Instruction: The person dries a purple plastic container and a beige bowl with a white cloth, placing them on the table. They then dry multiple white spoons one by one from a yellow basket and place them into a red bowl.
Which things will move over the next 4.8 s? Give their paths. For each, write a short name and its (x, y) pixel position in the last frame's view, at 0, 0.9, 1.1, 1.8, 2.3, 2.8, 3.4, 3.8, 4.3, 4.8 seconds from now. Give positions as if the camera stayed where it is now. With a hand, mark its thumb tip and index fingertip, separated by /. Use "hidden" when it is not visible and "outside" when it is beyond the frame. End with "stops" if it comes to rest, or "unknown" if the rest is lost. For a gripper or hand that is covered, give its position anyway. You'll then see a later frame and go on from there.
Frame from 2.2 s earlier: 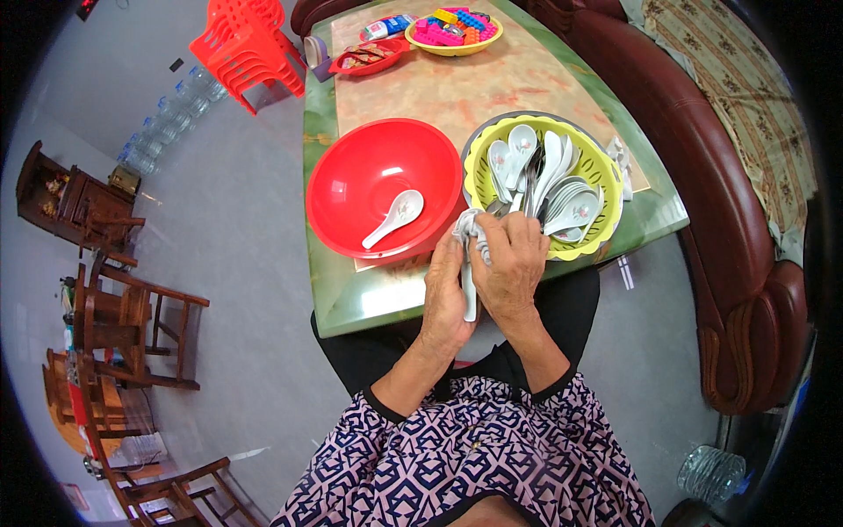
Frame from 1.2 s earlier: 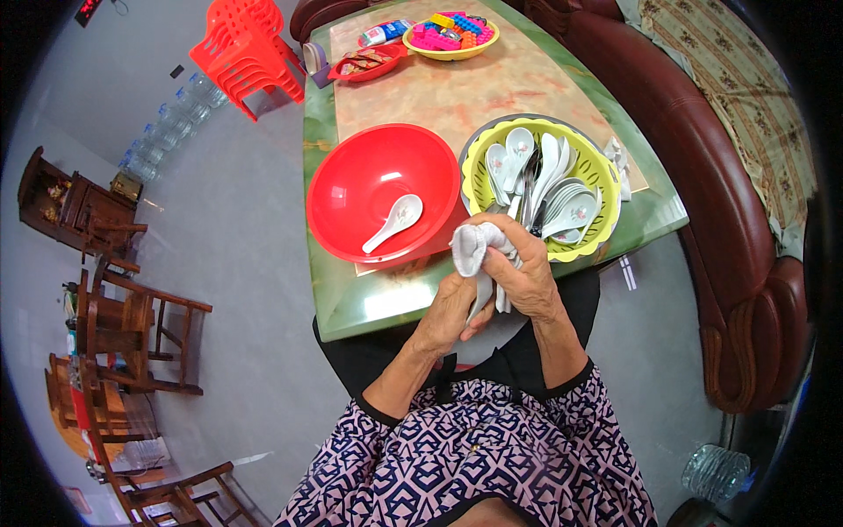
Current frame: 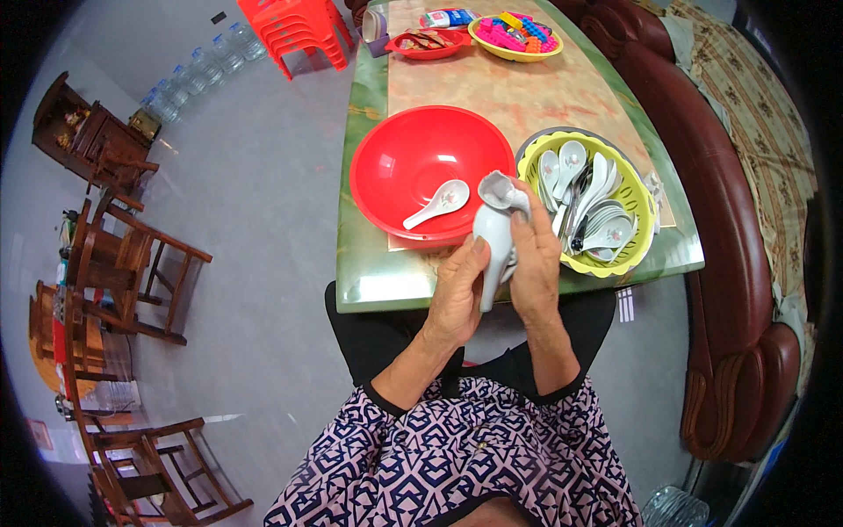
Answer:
white cloth: (504, 195) (520, 239) (487, 224) (496, 244) (434, 263) (480, 231) (429, 248) (434, 279) (455, 224) (468, 314)
white ceramic soup spoon: (494, 250) (464, 247) (468, 261) (459, 250) (438, 244) (438, 257) (434, 261) (441, 249) (460, 271) (454, 246)
left hand: (474, 242)/(501, 234) (442, 224)/(471, 219) (444, 220)/(485, 217) (429, 222)/(471, 215) (403, 226)/(450, 218) (406, 224)/(458, 206) (402, 234)/(439, 220) (408, 236)/(453, 230) (431, 236)/(468, 225) (424, 229)/(463, 239)
right hand: (515, 212)/(508, 183) (536, 254)/(539, 234) (486, 235)/(488, 212) (493, 248)/(496, 226) (448, 287)/(435, 261) (503, 209)/(514, 180) (433, 280)/(432, 256) (445, 295)/(443, 277) (463, 234)/(468, 218) (467, 310)/(466, 292)

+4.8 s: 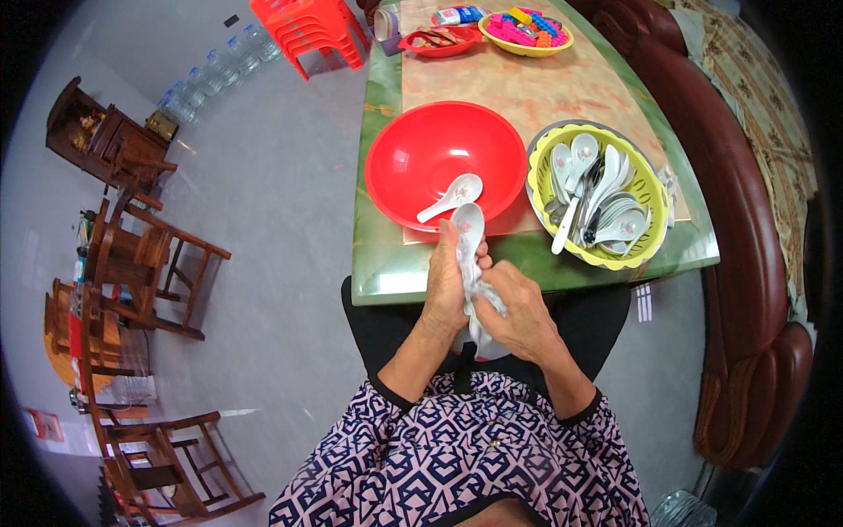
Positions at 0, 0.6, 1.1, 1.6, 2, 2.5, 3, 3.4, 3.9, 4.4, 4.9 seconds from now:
white cloth: (481, 306) (492, 240) (469, 227) (483, 272) (488, 302) (458, 253) (467, 279) (504, 279) (476, 311) (460, 318) (515, 274)
white ceramic soup spoon: (468, 238) (477, 276) (470, 270) (480, 254) (442, 249) (443, 237) (449, 249) (435, 249) (477, 251) (427, 215) (456, 191)
left hand: (438, 221)/(476, 232) (462, 232)/(482, 230) (444, 226)/(457, 216) (465, 221)/(490, 220) (404, 206)/(446, 213) (413, 223)/(449, 219) (411, 220)/(451, 222) (389, 207)/(433, 208) (454, 235)/(477, 227) (435, 220)/(455, 224) (445, 195)/(435, 186)
right hand: (480, 302)/(478, 284) (514, 229)/(513, 217) (475, 246)/(473, 237) (482, 278)/(474, 286) (492, 309)/(489, 302) (461, 272)/(464, 240) (479, 295)/(477, 268) (502, 293)/(504, 286) (490, 280)/(474, 309) (467, 314)/(465, 328) (514, 282)/(521, 286)

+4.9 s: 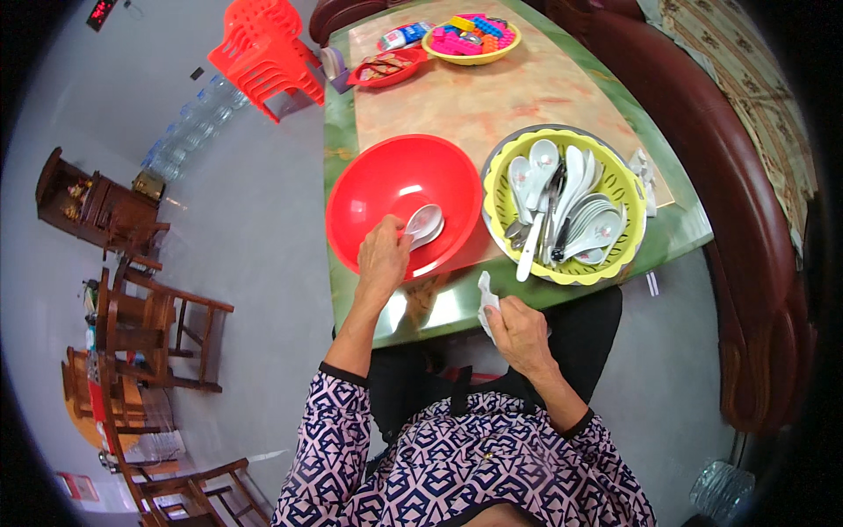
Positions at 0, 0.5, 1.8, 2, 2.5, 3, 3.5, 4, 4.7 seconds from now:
white cloth: (487, 303) (475, 287) (479, 350) (481, 350) (492, 338) (506, 322) (506, 250) (497, 245) (494, 219)
white ceramic soup spoon: (593, 236) (593, 236) (591, 236) (593, 232) (583, 232) (514, 229) (499, 286) (482, 295) (481, 271)
left hand: (408, 234)/(397, 226) (425, 225)/(407, 219) (560, 261)/(559, 246) (560, 253)/(561, 244) (554, 243)/(548, 241) (493, 255)/(492, 226) (491, 312)/(498, 291) (454, 290)/(494, 283) (467, 294)/(490, 278)
right hand: (487, 311)/(496, 313) (483, 298)/(481, 284) (475, 310)/(476, 295) (473, 312)/(476, 297) (473, 311)/(479, 298) (508, 318)/(515, 299) (505, 264)/(509, 245) (493, 260)/(491, 243) (496, 242)/(492, 220)

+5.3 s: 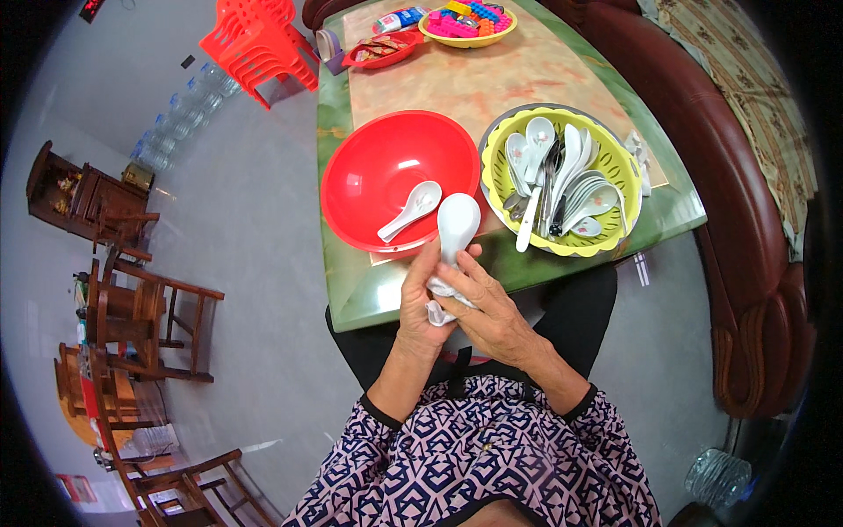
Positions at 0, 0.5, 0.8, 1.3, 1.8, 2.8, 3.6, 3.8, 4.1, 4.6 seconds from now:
white cloth: (445, 300) (478, 208) (518, 194) (443, 269) (443, 226) (445, 231) (443, 274) (454, 237) (439, 258) (446, 315)
white ceramic soup spoon: (456, 233) (465, 255) (445, 233) (440, 249) (448, 277) (445, 278) (439, 268) (447, 280) (437, 277) (433, 265)
left hand: (419, 246)/(456, 229) (458, 267)/(462, 242) (440, 251)/(442, 225) (418, 243)/(449, 238) (427, 249)/(454, 231) (418, 256)/(443, 235) (415, 259)/(443, 242) (422, 260)/(447, 241) (415, 258)/(439, 240) (409, 261)/(441, 244)
right hand: (458, 310)/(444, 292) (479, 231)/(474, 209) (518, 198)/(510, 190) (448, 276)/(439, 258) (456, 233)/(453, 218) (453, 248)/(453, 219) (447, 285)/(440, 266) (450, 248)/(453, 229) (440, 268)/(440, 249) (446, 324)/(437, 308)

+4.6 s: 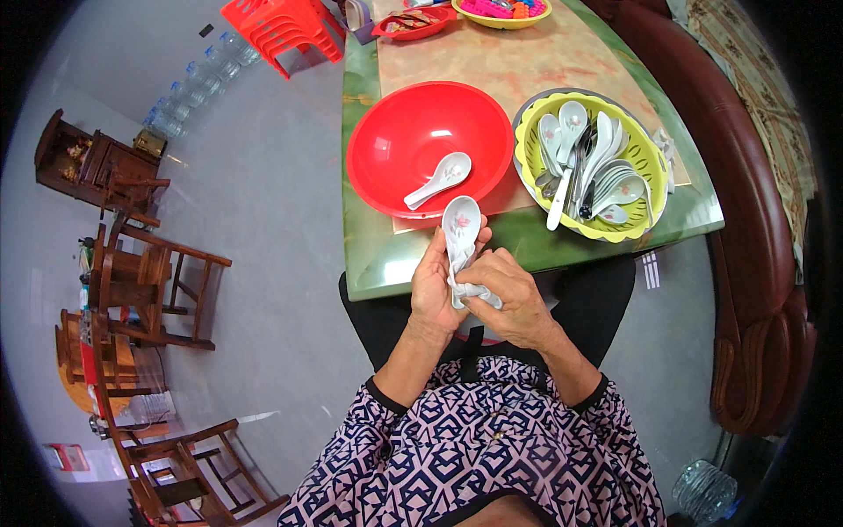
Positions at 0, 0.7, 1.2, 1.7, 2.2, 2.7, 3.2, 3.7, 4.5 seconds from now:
white cloth: (472, 289) (471, 213) (478, 301) (468, 218) (485, 221) (477, 247) (477, 265) (482, 269) (508, 249)
white ceramic soup spoon: (460, 237) (465, 264) (461, 239) (455, 251) (464, 244) (448, 229) (441, 219) (434, 192) (455, 179)
left hand: (436, 230)/(470, 216) (448, 236)/(471, 221) (438, 233)/(469, 228) (457, 244)/(469, 243) (458, 237)/(458, 227) (428, 218)/(429, 224) (430, 216)/(432, 216) (436, 194)/(416, 180) (454, 159)/(446, 148)
right hand: (470, 298)/(463, 280) (476, 229)/(477, 209) (476, 300)/(469, 282) (478, 239)/(478, 214) (474, 230)/(478, 213) (465, 254)/(467, 256) (463, 271)/(459, 275) (476, 276)/(469, 279) (506, 262)/(514, 253)

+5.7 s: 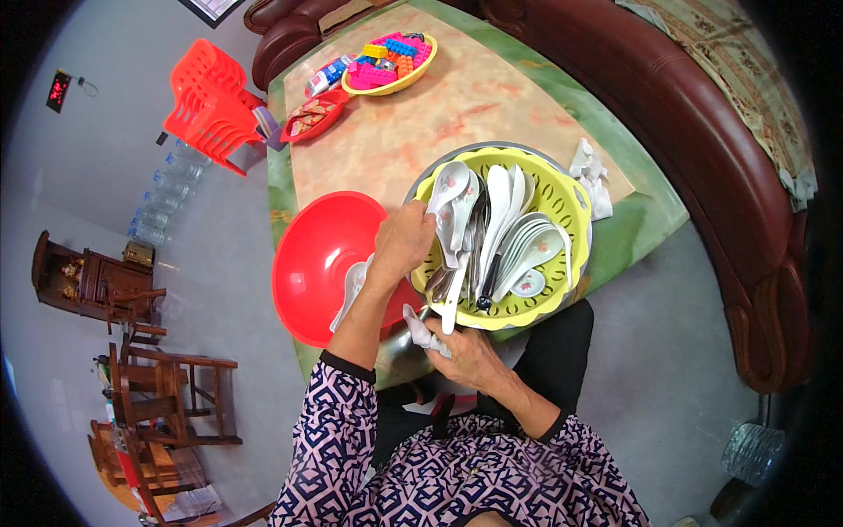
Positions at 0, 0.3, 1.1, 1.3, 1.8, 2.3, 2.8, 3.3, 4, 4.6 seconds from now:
white cloth: (424, 333) (430, 378) (422, 340) (415, 326) (452, 346) (406, 380) (394, 337) (395, 400) (382, 345) (390, 363)
white ceramic soup spoon: (444, 190) (402, 244) (401, 362) (401, 368) (397, 351) (398, 353) (395, 372) (387, 354) (392, 370) (393, 374)
left hand: (429, 218)/(421, 222) (390, 276)/(401, 281) (418, 377)/(427, 356) (402, 358)/(425, 358) (378, 342)/(413, 341) (377, 349)/(407, 350) (375, 344)/(402, 333) (370, 346)/(397, 337) (374, 345)/(397, 326) (364, 351)/(403, 332)
right hand: (430, 351)/(427, 328) (438, 385)/(431, 365) (424, 332)/(418, 313) (424, 335)/(415, 319) (454, 344)/(444, 322) (409, 385)/(391, 366) (404, 344)/(394, 330) (396, 402)/(382, 392) (392, 357)/(382, 339) (401, 372)/(384, 362)

